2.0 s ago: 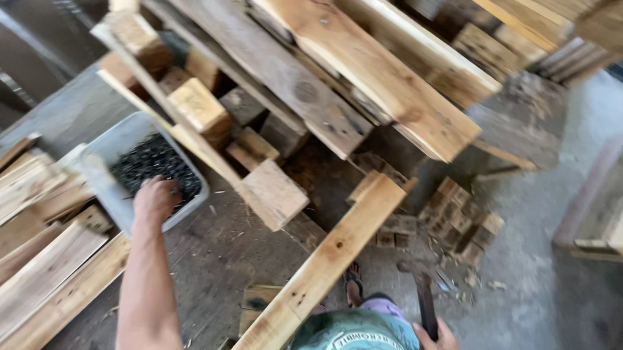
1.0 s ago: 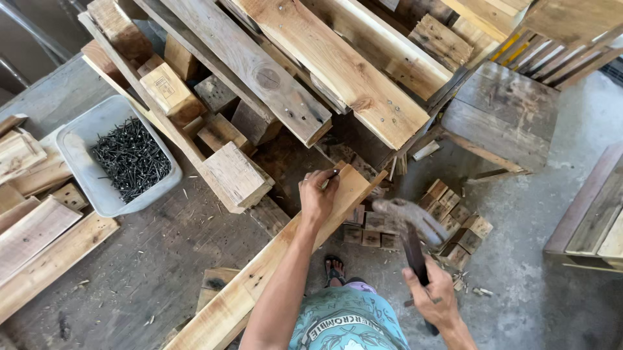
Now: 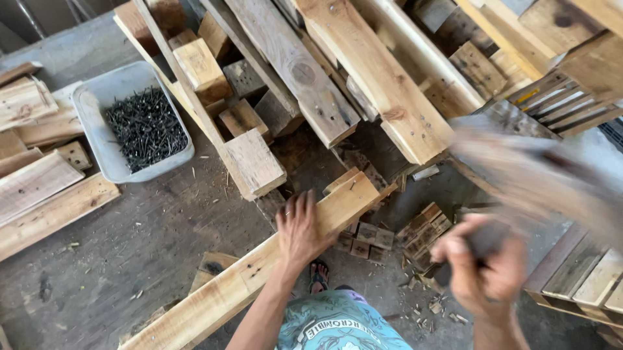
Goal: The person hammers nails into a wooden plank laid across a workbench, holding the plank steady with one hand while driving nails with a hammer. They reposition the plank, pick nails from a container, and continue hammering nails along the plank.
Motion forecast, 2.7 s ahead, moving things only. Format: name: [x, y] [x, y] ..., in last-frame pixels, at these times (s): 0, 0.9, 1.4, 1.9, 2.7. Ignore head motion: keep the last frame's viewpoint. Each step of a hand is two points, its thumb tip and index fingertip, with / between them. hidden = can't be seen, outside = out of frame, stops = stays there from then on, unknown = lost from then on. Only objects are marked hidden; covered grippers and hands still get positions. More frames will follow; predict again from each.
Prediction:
claw hammer with dark handle: [506, 209] [378, 224] [380, 221] [401, 207] [432, 232]
left hand: [335, 233]/[311, 188] [317, 240]/[304, 210] [314, 242]/[302, 210] [316, 243]/[301, 210] [261, 244]/[237, 215]
right hand: [452, 237]/[467, 221] [371, 246]/[376, 239] [374, 238]/[381, 228] [395, 222]/[403, 216] [413, 261]/[421, 260]

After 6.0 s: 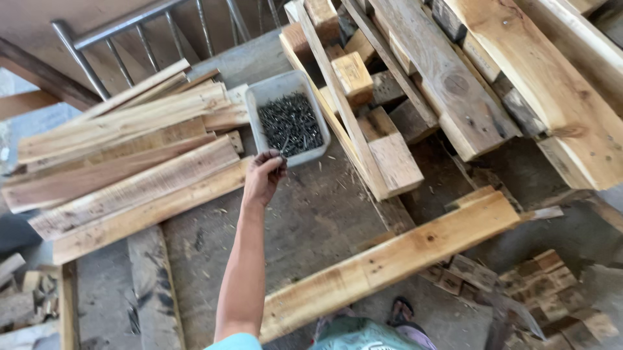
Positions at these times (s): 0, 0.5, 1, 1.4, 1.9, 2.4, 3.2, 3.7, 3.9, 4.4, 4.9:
claw hammer with dark handle: hidden [532, 334] [546, 340] [555, 341] [538, 311] [517, 296] [622, 304] [596, 295] outside [581, 293] [550, 298]
small dark nail: [281, 158] [362, 267] [369, 267] [383, 255] [384, 260] [384, 261] [391, 260] stops
left hand: [282, 161]/[281, 156] [352, 283]/[351, 269] [368, 273]/[360, 266] [388, 259]/[385, 250] [391, 261]/[387, 254] [391, 263]/[387, 258] [365, 263]/[340, 245] [374, 291]/[352, 248] [383, 288]/[360, 237] [380, 287]/[365, 237] [387, 288]/[364, 235]

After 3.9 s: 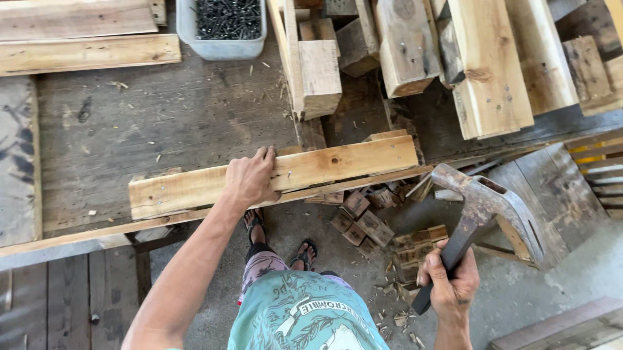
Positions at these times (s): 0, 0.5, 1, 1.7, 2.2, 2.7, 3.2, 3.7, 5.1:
claw hammer with dark handle: [464, 233] [436, 226] [413, 228] [430, 237] [441, 244] [436, 262] [423, 269] [420, 283] [391, 242]
left hand: [276, 199]/[268, 145] [275, 198]/[273, 146] [281, 201]/[272, 144] [219, 176]/[198, 167] [265, 192]/[247, 153] [245, 194]/[238, 194] [247, 202]/[240, 208] [353, 178]/[348, 173] [290, 171]/[289, 165]
right hand: [432, 255]/[441, 245] [410, 250]/[417, 240] [393, 253]/[399, 242] [408, 257]/[416, 248] [417, 270]/[424, 261] [412, 278]/[418, 275] [400, 286]/[406, 281] [399, 296]/[405, 290] [376, 265]/[379, 258]

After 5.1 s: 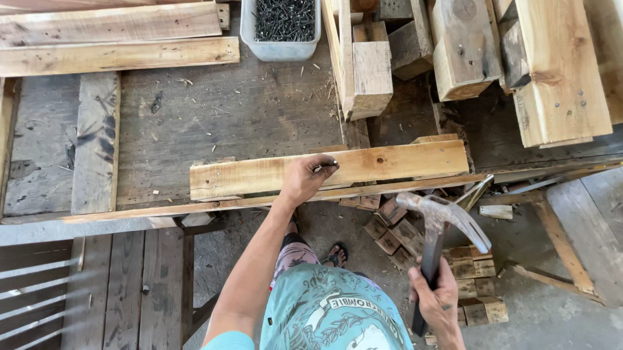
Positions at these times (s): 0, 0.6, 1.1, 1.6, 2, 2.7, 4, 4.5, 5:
claw hammer with dark handle: [432, 248] [426, 207] [396, 202] [419, 238] [394, 230] [395, 234] [477, 213] [389, 195] [413, 208]
left hand: [334, 168]/[333, 162] [334, 172]/[334, 165] [333, 173]/[333, 165] [319, 195]/[308, 149] [317, 193]/[309, 148] [316, 195]/[308, 149] [314, 195]/[310, 147] [318, 200]/[313, 150] [312, 173]/[304, 146]
right hand: [414, 270]/[418, 263] [404, 237]/[412, 221] [388, 229]/[398, 222] [403, 261]/[409, 259] [385, 236]/[383, 237] [386, 251]/[386, 251] [433, 243]/[438, 230] [384, 228]/[394, 223] [408, 236]/[409, 229]

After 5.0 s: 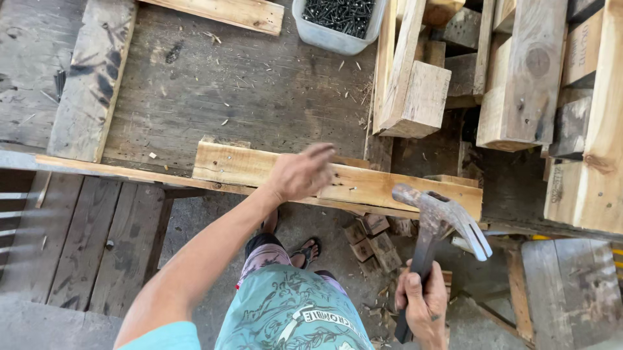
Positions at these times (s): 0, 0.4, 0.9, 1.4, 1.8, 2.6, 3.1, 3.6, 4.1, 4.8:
claw hammer with dark handle: [424, 248] [510, 314] [565, 309] [539, 294] [406, 224] [384, 225] [379, 227] [426, 214] [403, 202] [411, 194]
small dark nail: hidden hidden hidden hidden hidden [321, 141] [343, 155] [348, 162] [348, 163] [347, 168]
left hand: [331, 183]/[331, 153] [321, 165]/[321, 159] [322, 166]/[321, 161] [321, 165]/[321, 160] [322, 160]/[323, 156] [323, 149]/[322, 139] [345, 156]/[345, 147] [349, 162]/[347, 147] [347, 165]/[347, 131] [304, 146]/[295, 153]
right hand: [413, 275]/[413, 267] [578, 329]/[578, 303] [497, 283]/[510, 274] [470, 274]/[482, 270] [386, 252]/[397, 251] [365, 246]/[371, 246] [362, 247]/[370, 253] [398, 243]/[401, 243] [386, 236]/[394, 232] [399, 240]/[404, 241]

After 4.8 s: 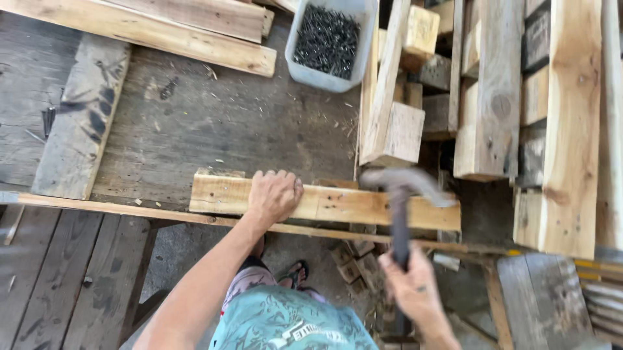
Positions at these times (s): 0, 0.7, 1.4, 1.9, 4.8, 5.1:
claw hammer with dark handle: [400, 224] [537, 315] [398, 250] [453, 312] [256, 172] [256, 172]
light wooden plank with blocks attached: [325, 204] [325, 204] [325, 204] [325, 204] [525, 94] [423, 92]
right hand: [392, 268]/[395, 269] [531, 313]/[535, 301] [387, 262]/[398, 250] [395, 277]/[402, 277] [590, 126]/outside [519, 210]/[532, 197]

